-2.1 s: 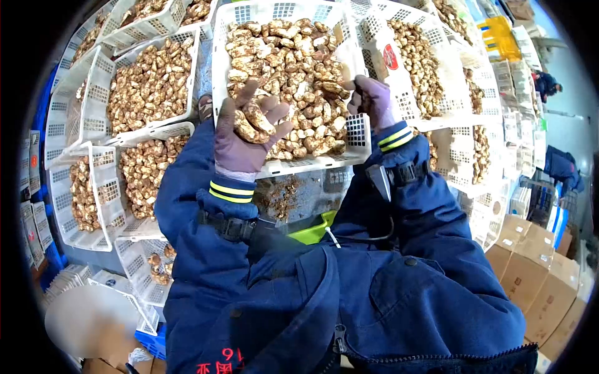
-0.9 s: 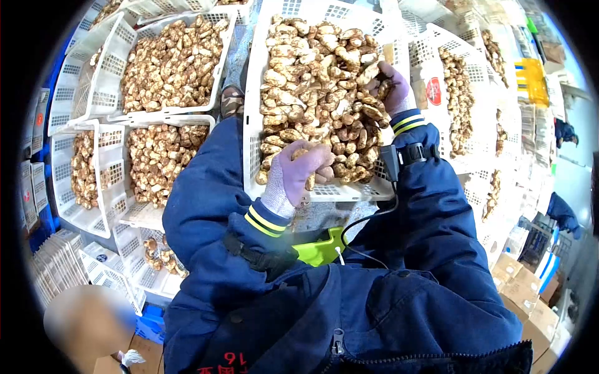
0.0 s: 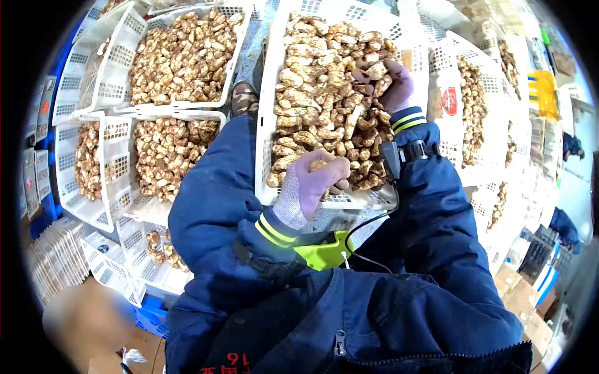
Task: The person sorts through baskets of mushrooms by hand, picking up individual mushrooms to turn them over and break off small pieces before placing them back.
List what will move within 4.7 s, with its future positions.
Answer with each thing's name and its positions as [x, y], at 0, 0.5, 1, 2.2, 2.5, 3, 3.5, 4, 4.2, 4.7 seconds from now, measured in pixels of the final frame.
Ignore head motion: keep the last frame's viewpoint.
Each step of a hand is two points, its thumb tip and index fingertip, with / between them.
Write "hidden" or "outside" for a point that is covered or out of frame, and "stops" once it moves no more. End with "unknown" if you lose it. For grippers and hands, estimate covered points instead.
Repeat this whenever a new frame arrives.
brown and cream mushroom: [318, 166] [314, 164] [319, 167] [329, 135] [291, 178] [278, 221] [271, 227] [286, 201] [292, 196] [313, 193]
brown and cream mushroom: hidden hidden hidden hidden [305, 176] [301, 200] [297, 229] [304, 203] [308, 201] [352, 207]
handful of pale mushrooms: [375, 72] hidden hidden [397, 163] [391, 154] hidden hidden hidden hidden hidden
left hand: [348, 181]/[349, 174] [342, 179]/[347, 167] [340, 182]/[349, 169] [324, 155]/[330, 142] [294, 149]/[307, 137] [265, 190]/[284, 178] [223, 193]/[307, 169] [254, 172]/[302, 156] [271, 173]/[308, 161] [281, 184]/[310, 165]
right hand: [386, 58]/[369, 57] [345, 37]/[348, 21] [339, 46]/[348, 34] [424, 142]/[388, 132] [406, 129]/[380, 122] [192, 176]/[161, 132] [386, 197]/[371, 180] [338, 221]/[337, 200] [314, 216]/[318, 196] [370, 212]/[342, 197]

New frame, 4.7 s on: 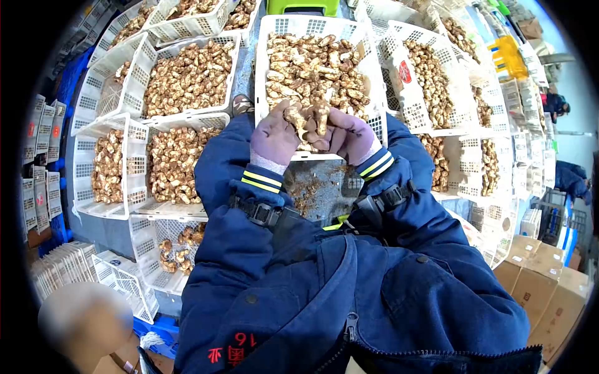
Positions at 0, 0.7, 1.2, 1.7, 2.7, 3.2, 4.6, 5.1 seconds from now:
brown and cream mushroom: [296, 120] [293, 126] [303, 115] [308, 113] [318, 109] [322, 117] [309, 99] [320, 97]
brown and cream mushroom: [322, 116] [318, 138] [317, 138] [369, 119] hidden hidden hidden hidden
left hand: [272, 113]/[290, 102] [283, 116]/[282, 103] [277, 106]/[290, 101] [277, 109]/[288, 107] [320, 124]/[333, 128] [308, 117]/[316, 145] [314, 97]/[321, 103] [316, 94]/[322, 97]
right hand: [334, 115]/[314, 112] [315, 124]/[316, 127] [317, 123]/[307, 123] [378, 116]/[369, 111] [335, 114]/[318, 110] [330, 120]/[325, 117] [324, 75]/[329, 69] [343, 70]/[336, 72]

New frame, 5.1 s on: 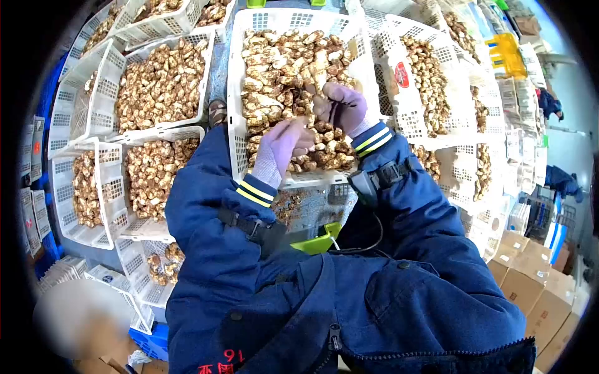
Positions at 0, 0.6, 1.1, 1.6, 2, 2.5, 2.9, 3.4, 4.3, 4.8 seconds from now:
brown and cream mushroom: [304, 122] [308, 118] [264, 108] [261, 121] [287, 137] [274, 130] [166, 131] hidden hidden hidden
slender pale mushroom: hidden hidden hidden [315, 111] [309, 124] [288, 119] [170, 116] hidden hidden hidden
stubby cream mushroom: hidden hidden hidden hidden hidden hidden [330, 115] [310, 139] [321, 132] hidden
left hand: [299, 120]/[306, 119] [307, 130]/[314, 126] [267, 114]/[270, 106] [278, 122]/[276, 109] [302, 131]/[309, 117] [251, 102]/[291, 99] [132, 150]/[175, 104] [292, 135]/[306, 133] [310, 147]/[314, 146] [310, 148]/[313, 148]
right hand: [333, 86]/[324, 89] [318, 145]/[312, 147] [333, 114]/[331, 106] [321, 108]/[316, 97] [339, 112]/[325, 91] [345, 114]/[348, 105] [340, 123]/[332, 116] [332, 136]/[322, 110] [336, 132]/[319, 115] [502, 151]/[492, 137]

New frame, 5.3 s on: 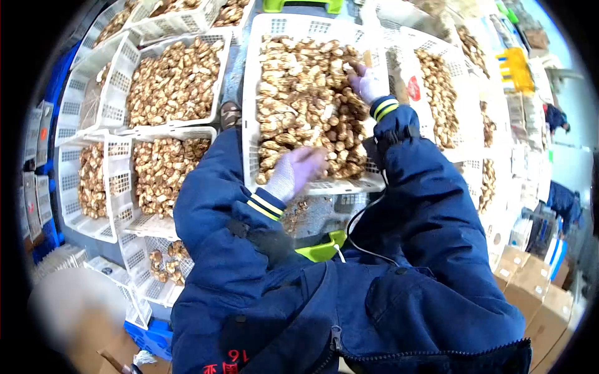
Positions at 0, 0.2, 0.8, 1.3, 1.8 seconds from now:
large thick-stemmed mushroom: hidden hidden [332, 89] [338, 141] [317, 140]
left hand: [323, 152]/[326, 153] [322, 156]/[326, 154] [314, 139]/[313, 132] [319, 150]/[317, 119] [308, 144]/[312, 127]
right hand: [349, 77]/[352, 65] [328, 67]/[340, 56] [342, 93]/[336, 71] [352, 156]/[351, 133] [339, 165]/[342, 135]

